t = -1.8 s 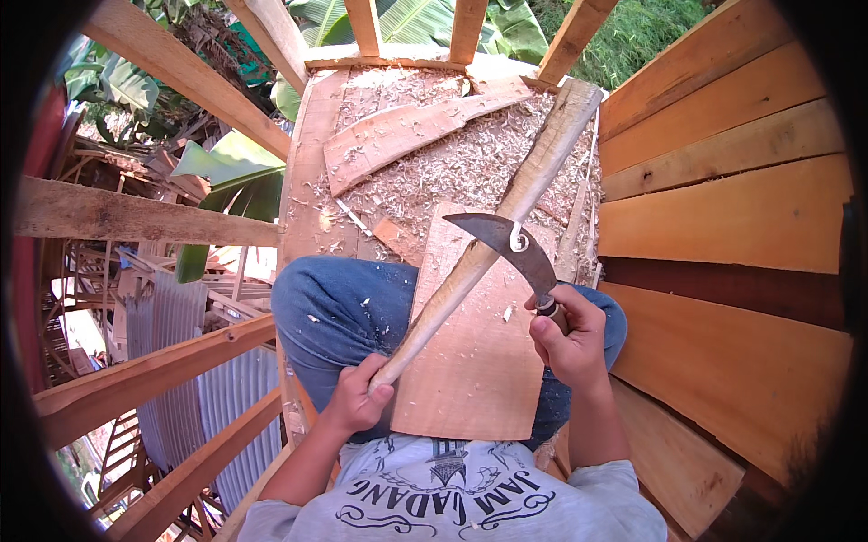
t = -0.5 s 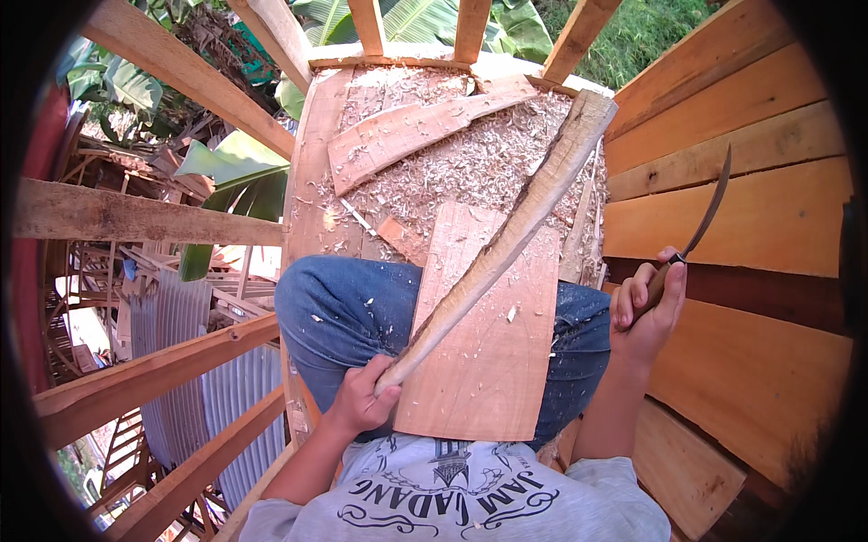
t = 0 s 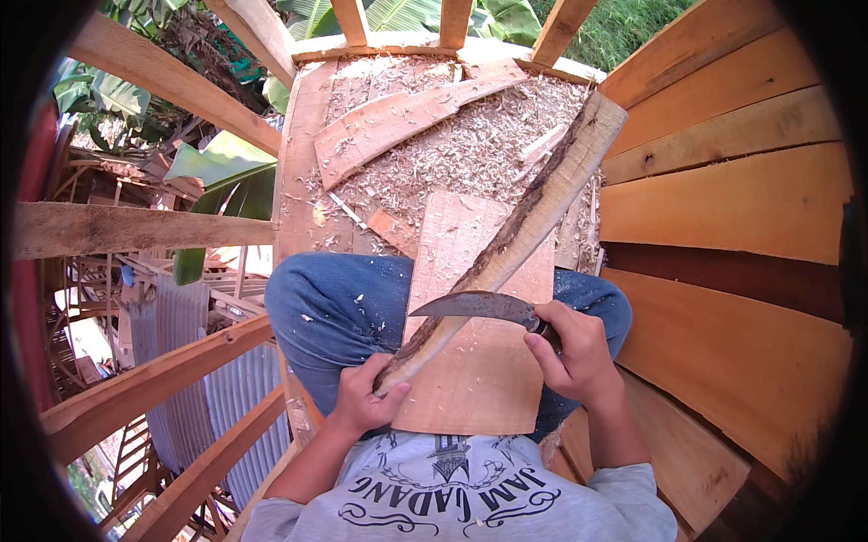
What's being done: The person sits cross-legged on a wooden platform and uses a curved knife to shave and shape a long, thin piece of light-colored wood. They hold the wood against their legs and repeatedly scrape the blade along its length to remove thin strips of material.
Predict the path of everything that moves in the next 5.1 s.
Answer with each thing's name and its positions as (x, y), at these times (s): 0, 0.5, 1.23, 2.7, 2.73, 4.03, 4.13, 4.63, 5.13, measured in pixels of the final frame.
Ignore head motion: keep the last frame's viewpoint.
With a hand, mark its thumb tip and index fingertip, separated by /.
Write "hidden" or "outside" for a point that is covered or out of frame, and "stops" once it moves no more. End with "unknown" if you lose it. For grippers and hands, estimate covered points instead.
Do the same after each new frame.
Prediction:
long light-colored wood piece: (522, 234) (524, 235) (539, 243) (525, 238) (524, 239) (502, 232) (491, 231) (472, 217) (435, 212)
curved knife: (505, 309) (523, 305) (496, 321) (478, 323) (475, 328) (466, 307) (538, 212) (594, 192) (534, 188)
left hand: (409, 384)/(395, 365) (406, 384)/(397, 365) (408, 387)/(396, 366) (404, 382)/(396, 363) (403, 382)/(395, 364) (401, 377)/(393, 360) (401, 376)/(395, 359) (394, 377)/(387, 363) (387, 370)/(376, 369)
right hand: (523, 338)/(536, 324) (520, 325)/(562, 327) (520, 312)/(566, 320) (507, 305)/(547, 316) (503, 306)/(544, 317) (487, 296)/(522, 306) (509, 267)/(537, 285) (560, 214)/(564, 242) (532, 208)/(542, 216)

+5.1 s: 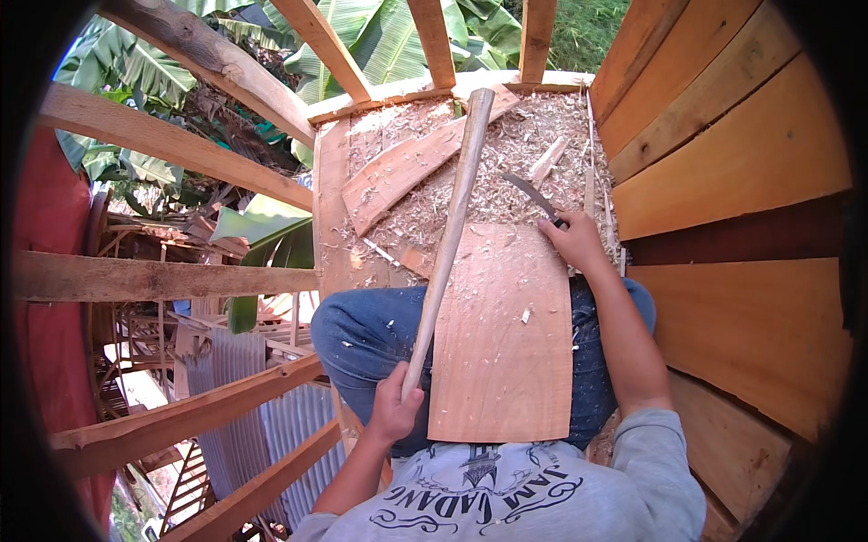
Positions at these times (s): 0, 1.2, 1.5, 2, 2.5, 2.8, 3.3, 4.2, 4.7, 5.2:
long light-colored wood piece: (450, 241) (459, 235) (466, 238) (474, 237) (493, 244) (510, 247) (536, 252) (562, 256) (558, 257) (541, 258)
curved knife: (542, 203) (437, 339) (449, 303) (440, 333) (472, 299) (483, 322) (504, 324) (497, 348) (507, 335) (549, 277)
left hand: (422, 387)/(414, 388) (406, 391)/(416, 388) (411, 394)/(415, 391) (412, 395)/(417, 391) (427, 394)/(424, 386) (431, 390)/(429, 383) (439, 397)/(430, 385) stops
right hand: (543, 222)/(556, 228) (461, 322)/(502, 318) (470, 309)/(507, 302) (469, 310)/(503, 304) (499, 287)/(534, 291) (509, 313)/(549, 317) (522, 320)/(565, 323) (518, 347)/(558, 342) (524, 327)/(563, 324) (542, 295)/(578, 302)

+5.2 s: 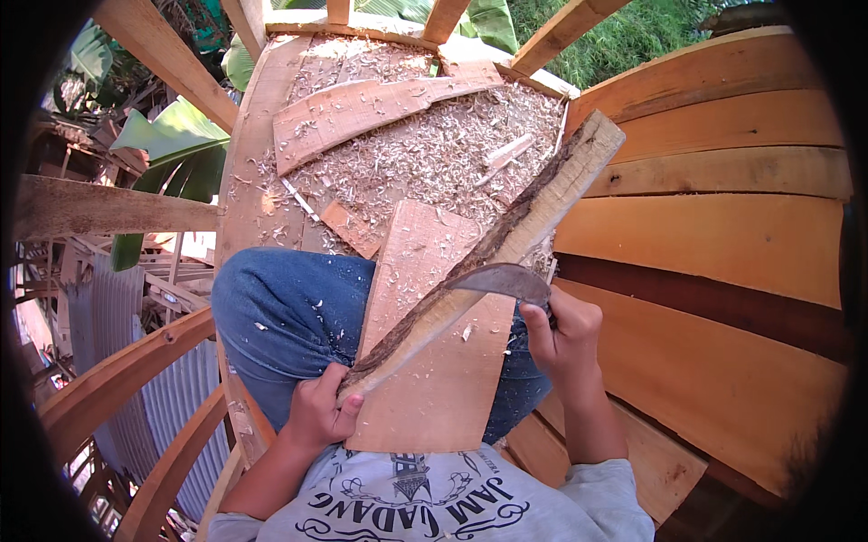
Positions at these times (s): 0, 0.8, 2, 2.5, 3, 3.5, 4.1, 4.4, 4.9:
long light-colored wood piece: (496, 255) (492, 270) (489, 264) (515, 288) (516, 285) (510, 277) (501, 279) (513, 277) (521, 278)
curved knife: (518, 283) (537, 269) (501, 335) (506, 352) (536, 318) (525, 311) (543, 287) (473, 350) (451, 388)
left hand: (363, 389)/(350, 375) (389, 395)/(394, 408) (425, 413)/(403, 416) (425, 434)/(413, 428) (425, 436)/(414, 423) (418, 434)/(405, 421) (419, 417)/(398, 406) (419, 410)/(397, 404) (424, 424)/(404, 409)
right hand: (511, 302)/(540, 314) (502, 299)/(457, 282) (494, 373)/(479, 341) (518, 371)/(546, 372) (516, 361)/(543, 365) (507, 353)/(534, 351) (527, 332)/(529, 333) (495, 350)/(515, 353) (484, 373)/(509, 371)

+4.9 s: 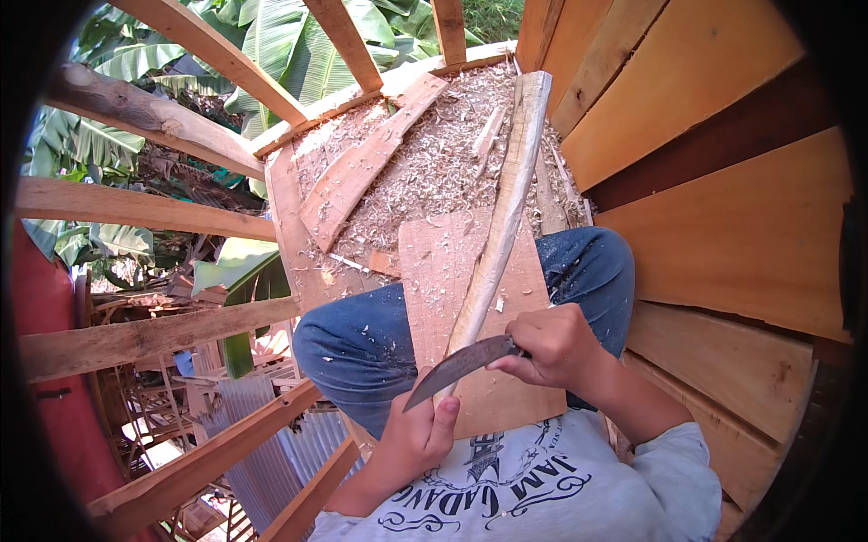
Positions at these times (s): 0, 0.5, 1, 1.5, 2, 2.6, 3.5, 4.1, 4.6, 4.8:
long light-colored wood piece: (499, 237) (511, 238) (487, 235) (482, 233) (488, 233) (506, 232) (422, 256) (437, 258) stops
curved knife: (475, 356) (508, 301) (507, 256) (497, 253) (491, 260) (585, 178) (519, 289) (451, 314) (467, 289) (469, 287)
left hand: (455, 393)/(445, 388) (467, 402)/(455, 397) (455, 399)/(451, 394) (452, 396)/(450, 393) (452, 396)/(451, 400) (464, 396)/(458, 396) (407, 385)/(384, 381) (407, 385)/(386, 378) (407, 375)/(388, 370) (407, 374)/(389, 369)
right hand: (496, 333)/(533, 324) (501, 335)/(528, 329) (501, 315)/(521, 308) (496, 308)/(521, 297) (490, 328)/(517, 310) (560, 249)/(574, 265) (514, 315)/(525, 316) (480, 332)/(490, 310) (490, 305)/(502, 291) (492, 304)/(505, 291)

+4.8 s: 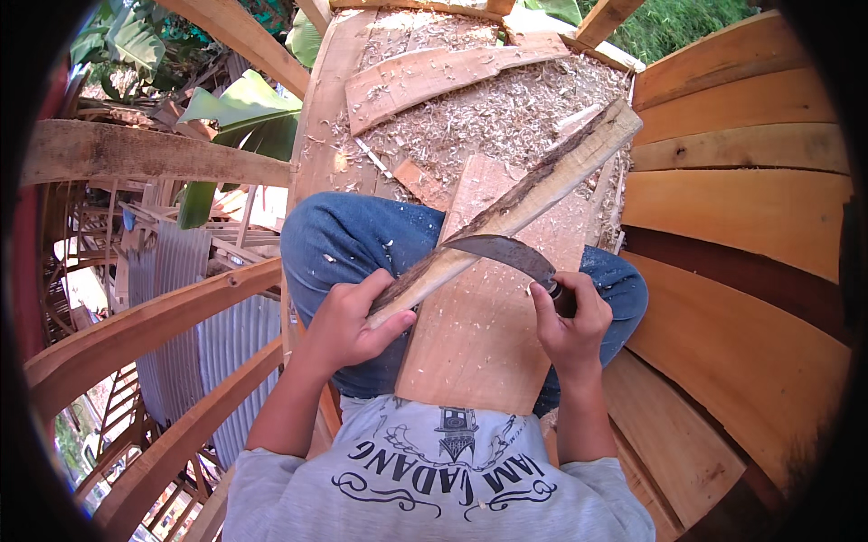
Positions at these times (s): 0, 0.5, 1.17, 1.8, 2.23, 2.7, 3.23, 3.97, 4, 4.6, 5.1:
long light-colored wood piece: (513, 210) (510, 211) (502, 193) (496, 196) (572, 279) (587, 299) (572, 248) (515, 241) (505, 237) (402, 272) (438, 320)
curved knife: (521, 257) (573, 225) (467, 268) (585, 240) (623, 266) (654, 289) (483, 342) (588, 297) (573, 304) (579, 333) (641, 319)
left hand: (414, 316)/(391, 299) (414, 317)/(393, 303) (414, 308)/(392, 297) (422, 319)/(396, 301) (498, 404)/(510, 368) (471, 400)/(453, 395) (501, 400)/(488, 377) (508, 341)/(492, 363) (503, 329)/(494, 356) (507, 335)/(519, 302) (437, 332)/(425, 294)
right hand: (534, 285)/(555, 281) (540, 272)/(555, 269) (514, 276)/(524, 269) (572, 257)/(556, 262) (563, 292)/(581, 293) (618, 282)/(620, 296) (493, 361)/(515, 361) (587, 318)/(570, 330) (572, 326)/(555, 336) (534, 359)/(508, 353) (595, 347)/(567, 355)

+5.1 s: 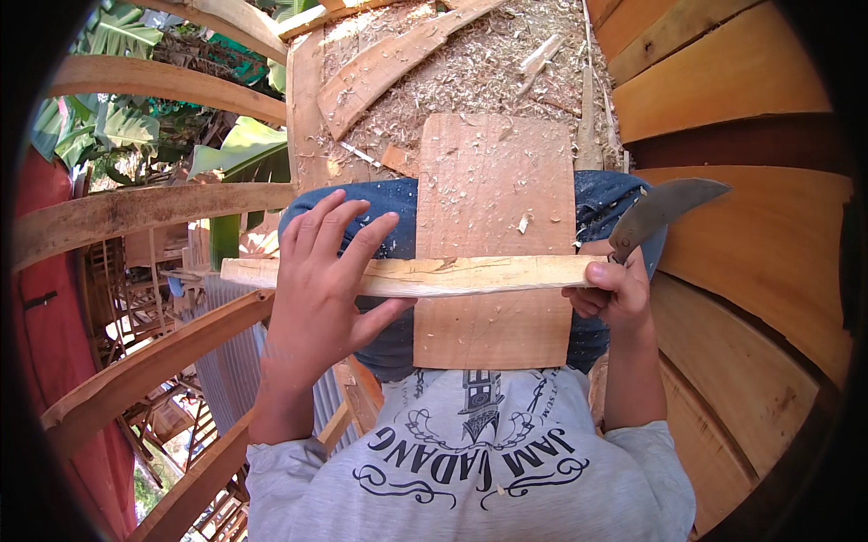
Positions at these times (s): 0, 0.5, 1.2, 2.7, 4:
long light-colored wood piece: (414, 276) (492, 232) (502, 241) (505, 237) (495, 257)
curved knife: (640, 221) (562, 244) (581, 187) (527, 259) (549, 202)
left hand: (411, 287)/(383, 251) (439, 316)/(411, 307) (472, 343)/(456, 330) (468, 353)/(449, 337) (461, 350)/(456, 327)
right hand: (593, 266)/(569, 285) (558, 259)/(570, 272) (571, 212)/(617, 230) (517, 280)/(579, 273) (544, 229)/(590, 232)

